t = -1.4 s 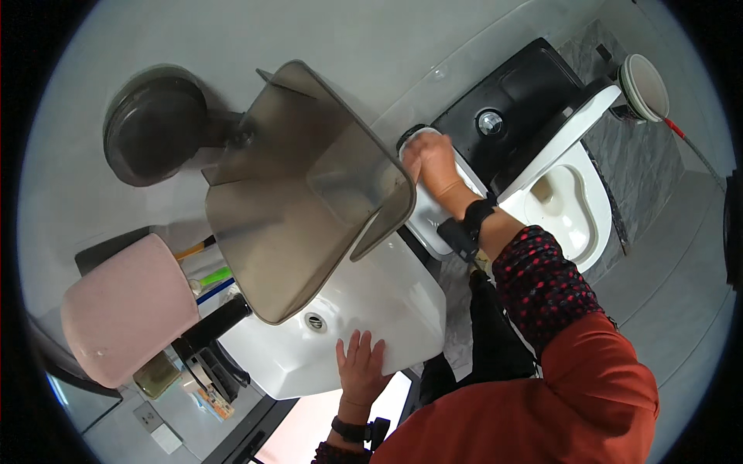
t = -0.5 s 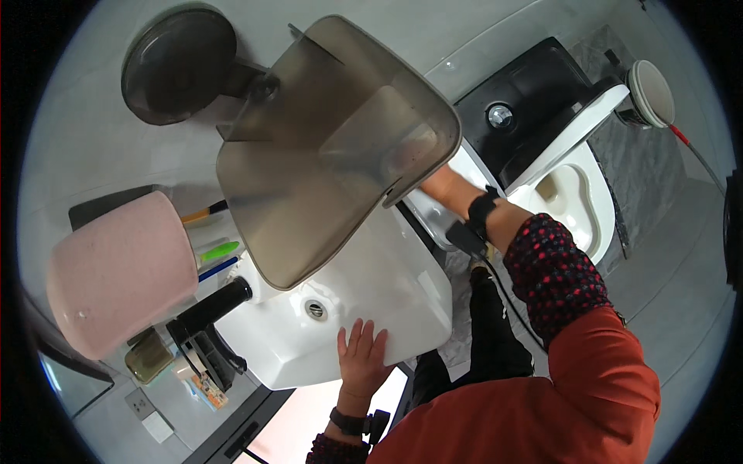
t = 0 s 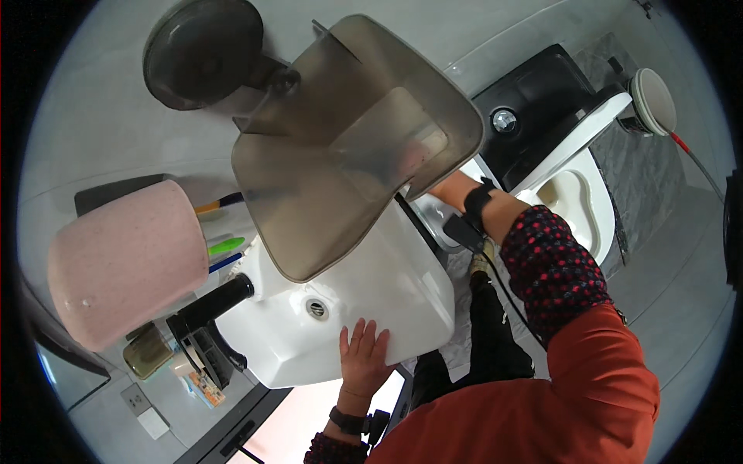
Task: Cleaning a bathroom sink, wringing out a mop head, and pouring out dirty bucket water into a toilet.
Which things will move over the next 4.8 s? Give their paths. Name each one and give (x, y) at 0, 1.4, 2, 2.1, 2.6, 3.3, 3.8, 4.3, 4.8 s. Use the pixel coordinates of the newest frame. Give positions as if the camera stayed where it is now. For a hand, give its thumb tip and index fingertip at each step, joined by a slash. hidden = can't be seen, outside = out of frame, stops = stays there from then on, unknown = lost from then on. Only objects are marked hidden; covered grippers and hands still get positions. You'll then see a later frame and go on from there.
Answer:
crumpled tissue: hidden (471, 191) (485, 205) (487, 208) (483, 220) (490, 238) (452, 241) (449, 223) (557, 224)
right hand: (403, 180)/(408, 176) (478, 210)/(478, 207) (493, 211)/(494, 205) (495, 219)/(496, 213) (493, 236)/(490, 230) (498, 244)/(496, 239) (459, 250)/(459, 248) (459, 231)/(455, 227) (552, 232)/(548, 229)

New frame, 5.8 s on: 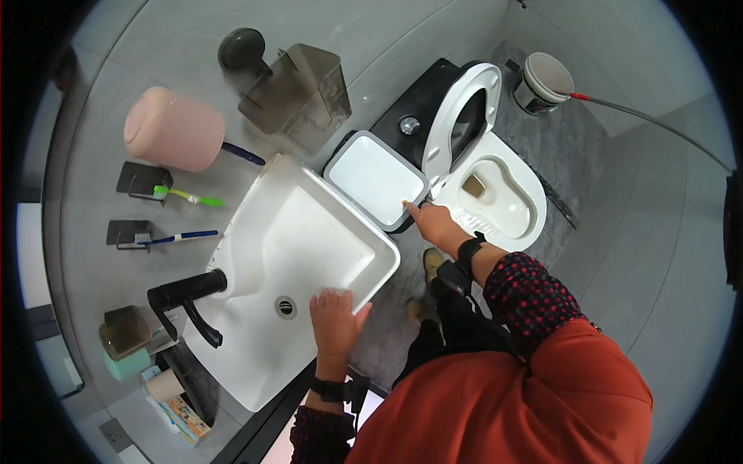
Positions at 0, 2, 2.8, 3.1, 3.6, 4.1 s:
white trash bin lid: (375, 180) (375, 180) (375, 180) (375, 176) (362, 162) (360, 161)
right hand: (424, 221)/(414, 206) (430, 225)/(412, 205) (421, 219)/(406, 202) (423, 210)/(405, 190) (419, 194)/(408, 174) (399, 162)/(397, 151)

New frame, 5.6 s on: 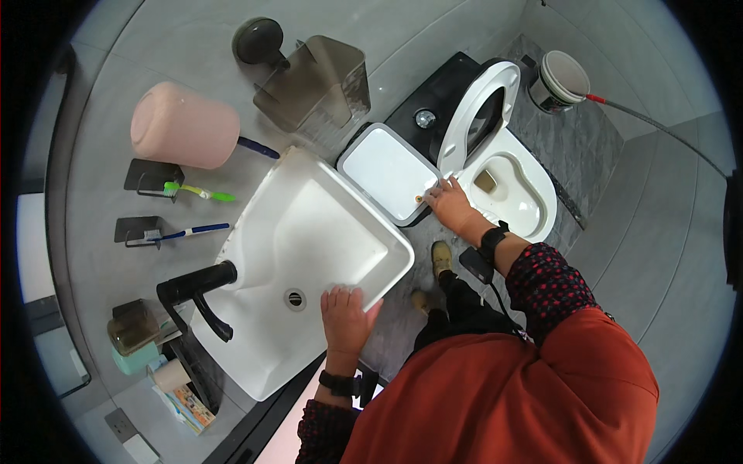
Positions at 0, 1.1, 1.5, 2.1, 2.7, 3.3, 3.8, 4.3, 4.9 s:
frosted glass door: (290, 432) (290, 432) (290, 432) outside (317, 435) (368, 408) (442, 371) (514, 373) (514, 373)
left hand: (377, 303)/(360, 292) (332, 369)/(325, 369) outside (245, 460)/(259, 463) (246, 457)/(241, 455) outside outside outside outside
right hand: (435, 202)/(431, 197) (525, 316)/(526, 311) (503, 259)/(499, 253) (515, 295)/(514, 290) (519, 303)/(515, 292) (563, 290)/(560, 281) (596, 272)/(592, 264) (600, 242)/(594, 235) (644, 160)/(655, 156)

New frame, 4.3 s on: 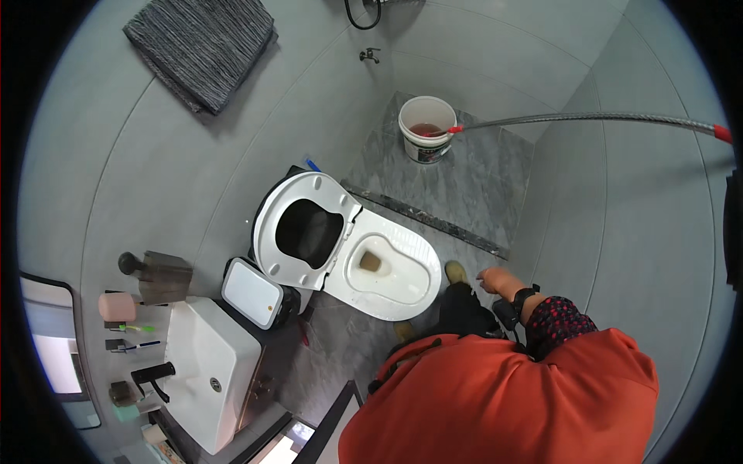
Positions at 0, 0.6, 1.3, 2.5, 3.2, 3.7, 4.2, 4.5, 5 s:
mop handle with red triangular frame: (586, 116) (586, 116) (503, 74) (438, 31) (444, 3) (483, 51) (514, 83) (527, 113) (527, 113)
red shaggy mop head: (425, 130) (425, 130) (427, 131) (423, 125) (417, 108) (422, 126) stops
left hand: outside outside outside (463, 266)/(450, 273) (422, 244)/(413, 246) (447, 257)/(438, 263) (440, 221)/(430, 227) (424, 200)/(415, 204) (413, 193)/(406, 196)
right hand: (484, 284)/(478, 278) (522, 167)/(540, 152) (484, 80)/(487, 85) (420, 50)/(425, 55) outside/(436, 5) (450, 60)/(452, 62) (489, 66)/(487, 70) (512, 83)/(515, 95) (475, 105)/(476, 104)

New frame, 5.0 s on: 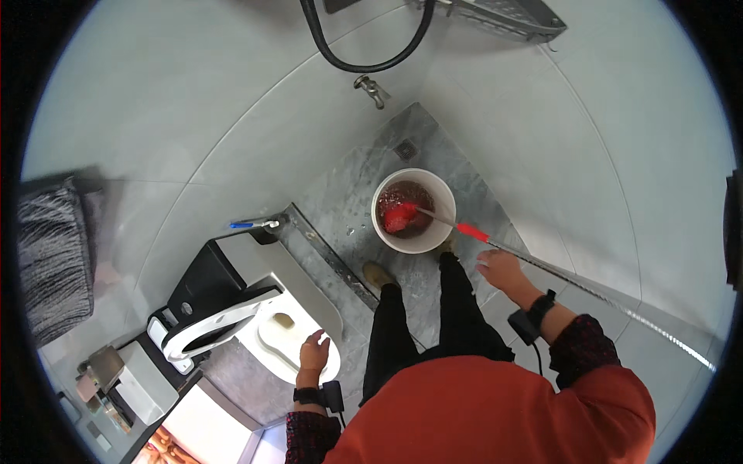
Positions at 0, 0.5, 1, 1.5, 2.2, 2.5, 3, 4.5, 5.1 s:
mop handle with red triangular frame: (540, 264) (468, 240) (479, 243) (496, 234) (519, 247) (513, 252) (517, 260) (527, 268) (546, 232)
red shaggy mop head: (397, 216) (397, 216) (399, 217) (397, 214) (395, 215) (392, 220) (396, 220) (407, 204) (405, 231)
left hand: (328, 340)/(323, 332) (394, 307)/(390, 299) (420, 258)/(417, 251) (414, 254)/(405, 248) (406, 236)/(399, 232) (396, 244)/(392, 231) (398, 248)/(399, 237) (407, 235)/(412, 222) (427, 252)/(431, 246)
right hand: (478, 266)/(483, 260) (464, 241)/(471, 239) (476, 244)/(483, 234) (484, 236)/(492, 229) (515, 262)/(515, 253) (516, 267)/(513, 259) (523, 268)/(518, 260) (536, 269)/(526, 268) (553, 250)/(544, 243)

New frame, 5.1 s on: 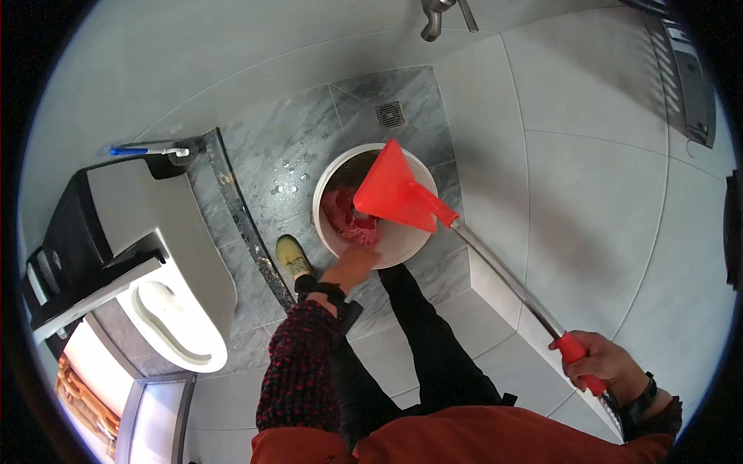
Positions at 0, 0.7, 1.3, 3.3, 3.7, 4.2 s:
mop handle with red triangular frame: (522, 292) (513, 279) (513, 303) hidden hidden hidden
red shaggy mop head: (348, 217) (352, 205) (352, 205) (375, 234) (396, 212) (374, 209)
left hand: (370, 261)/(378, 254) (360, 269)/(358, 266) (370, 270)/(369, 266) (349, 232)/(365, 229) (379, 220)/(376, 213) (376, 248)/(371, 241)
right hand: (570, 373)/(556, 351) (548, 328)/(548, 301) (534, 342)/(542, 318) (392, 233)/(386, 236) (396, 202)/(399, 202) (399, 215)/(396, 213)

